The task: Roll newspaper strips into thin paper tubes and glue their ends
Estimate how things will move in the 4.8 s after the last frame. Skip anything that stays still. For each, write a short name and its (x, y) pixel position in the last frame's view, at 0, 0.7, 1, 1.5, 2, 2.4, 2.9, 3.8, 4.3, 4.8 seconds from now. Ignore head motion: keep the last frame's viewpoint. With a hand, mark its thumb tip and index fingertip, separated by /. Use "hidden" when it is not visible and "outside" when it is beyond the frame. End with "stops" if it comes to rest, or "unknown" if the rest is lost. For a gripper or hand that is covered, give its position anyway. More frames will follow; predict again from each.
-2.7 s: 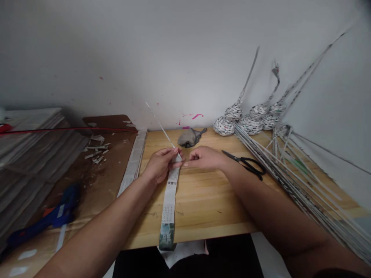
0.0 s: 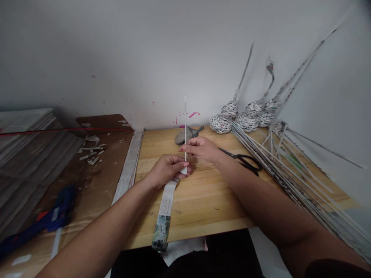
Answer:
right hand: (180, 149)/(182, 152) (181, 147)/(185, 150) (182, 145)/(186, 149) (182, 146)/(183, 150) (183, 147)/(181, 152) (182, 149)/(185, 151) (182, 147)/(184, 151) (187, 145)/(188, 139) (188, 136)/(189, 143) (190, 134)/(184, 137)

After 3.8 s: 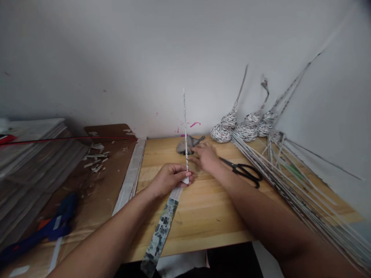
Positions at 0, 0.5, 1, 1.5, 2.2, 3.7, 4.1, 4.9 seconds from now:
newspaper strip rolled into a thin tube: (187, 167) (185, 165) (189, 167) (190, 168) (189, 168) (189, 168) (188, 167) (177, 159)
left hand: (193, 173)/(194, 175) (192, 171)/(192, 174) (193, 176)/(194, 179) (194, 178)/(194, 181) (194, 176)/(193, 178) (194, 175)/(194, 178) (194, 174)/(194, 176) (176, 154)/(178, 155)
right hand: (188, 155)/(189, 148) (189, 146)/(190, 152) (191, 144)/(185, 147) (192, 139)/(192, 146) (191, 144)/(197, 155) (184, 159)/(186, 161) (184, 158)/(182, 163) (179, 160)/(181, 162)

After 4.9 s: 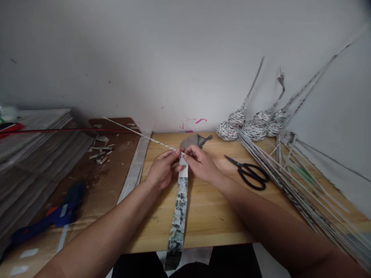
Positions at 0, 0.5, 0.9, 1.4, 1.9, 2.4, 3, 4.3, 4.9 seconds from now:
newspaper strip rolled into a thin tube: (182, 155) (180, 156) (187, 160) (190, 160) (189, 157) (190, 157) (190, 156) (193, 156) (191, 153)
left hand: (181, 150)/(183, 151) (182, 152)/(183, 153) (197, 167)/(197, 170) (198, 172)/(197, 173) (199, 174)/(197, 175) (197, 173)/(197, 175) (199, 174)/(198, 177) stops
right hand: (184, 156)/(185, 158) (187, 154)/(190, 158) (188, 156)/(182, 161) (188, 158)/(186, 161) (188, 160)/(187, 164) (187, 160)/(189, 162) (188, 158)/(188, 163) (189, 157)/(189, 161) (189, 158)/(193, 161)

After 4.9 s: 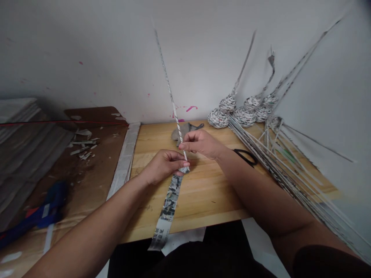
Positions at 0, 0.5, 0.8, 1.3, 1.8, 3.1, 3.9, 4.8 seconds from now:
newspaper strip rolled into a thin tube: (181, 141) (181, 140) (181, 137) (180, 133) (179, 130) (180, 119) (173, 116) (146, 125)
left hand: (191, 164)/(189, 164) (191, 164)/(189, 165) (191, 165)/(189, 166) (192, 165)/(190, 167) (191, 165)/(189, 167) (190, 165)/(190, 166) (190, 163)/(188, 164) (175, 142)/(174, 143)
right hand: (179, 146)/(183, 149) (179, 150)/(182, 152) (179, 147)/(181, 151) (179, 147)/(185, 149) (179, 147)/(179, 151) (179, 144)/(181, 147) (177, 142)/(178, 146) (174, 144)/(176, 144)

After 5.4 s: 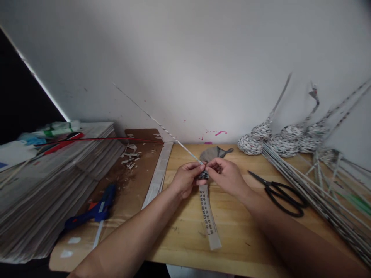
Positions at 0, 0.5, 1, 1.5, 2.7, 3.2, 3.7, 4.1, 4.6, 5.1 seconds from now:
newspaper strip rolled into a thin tube: (175, 140) (180, 144) (179, 143) (177, 142) (173, 141) (164, 123) (167, 122) (188, 120) (211, 124) (204, 123)
left hand: (207, 166)/(206, 166) (207, 167)/(205, 166) (206, 165)/(205, 164) (204, 164)/(203, 164) (199, 160)/(199, 162) (205, 162)/(202, 165) (206, 166)/(204, 168) (212, 173)/(209, 175) (218, 186)/(213, 186) (217, 185)/(217, 184)
right hand: (207, 168)/(207, 169) (207, 168)/(207, 166) (206, 167)/(203, 163) (207, 168)/(200, 163) (206, 171)/(198, 163) (202, 169)/(203, 170) (202, 171)/(204, 172) (210, 167)/(205, 163) (212, 178)/(211, 181) (211, 178)/(211, 178)

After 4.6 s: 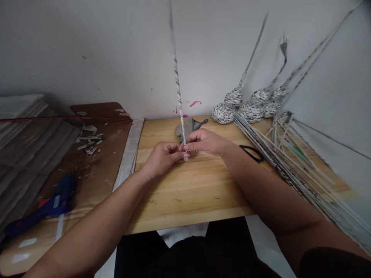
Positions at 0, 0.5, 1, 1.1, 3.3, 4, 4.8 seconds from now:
newspaper strip rolled into a thin tube: (178, 86) (170, 86) (174, 88) (174, 88) (193, 85) (245, 119) (228, 143)
right hand: (184, 149)/(183, 153) (183, 149)/(184, 149) (181, 148)/(186, 146) (181, 148)/(186, 146) (181, 151)/(184, 144) (182, 128)/(192, 130) (173, 150)/(169, 150)

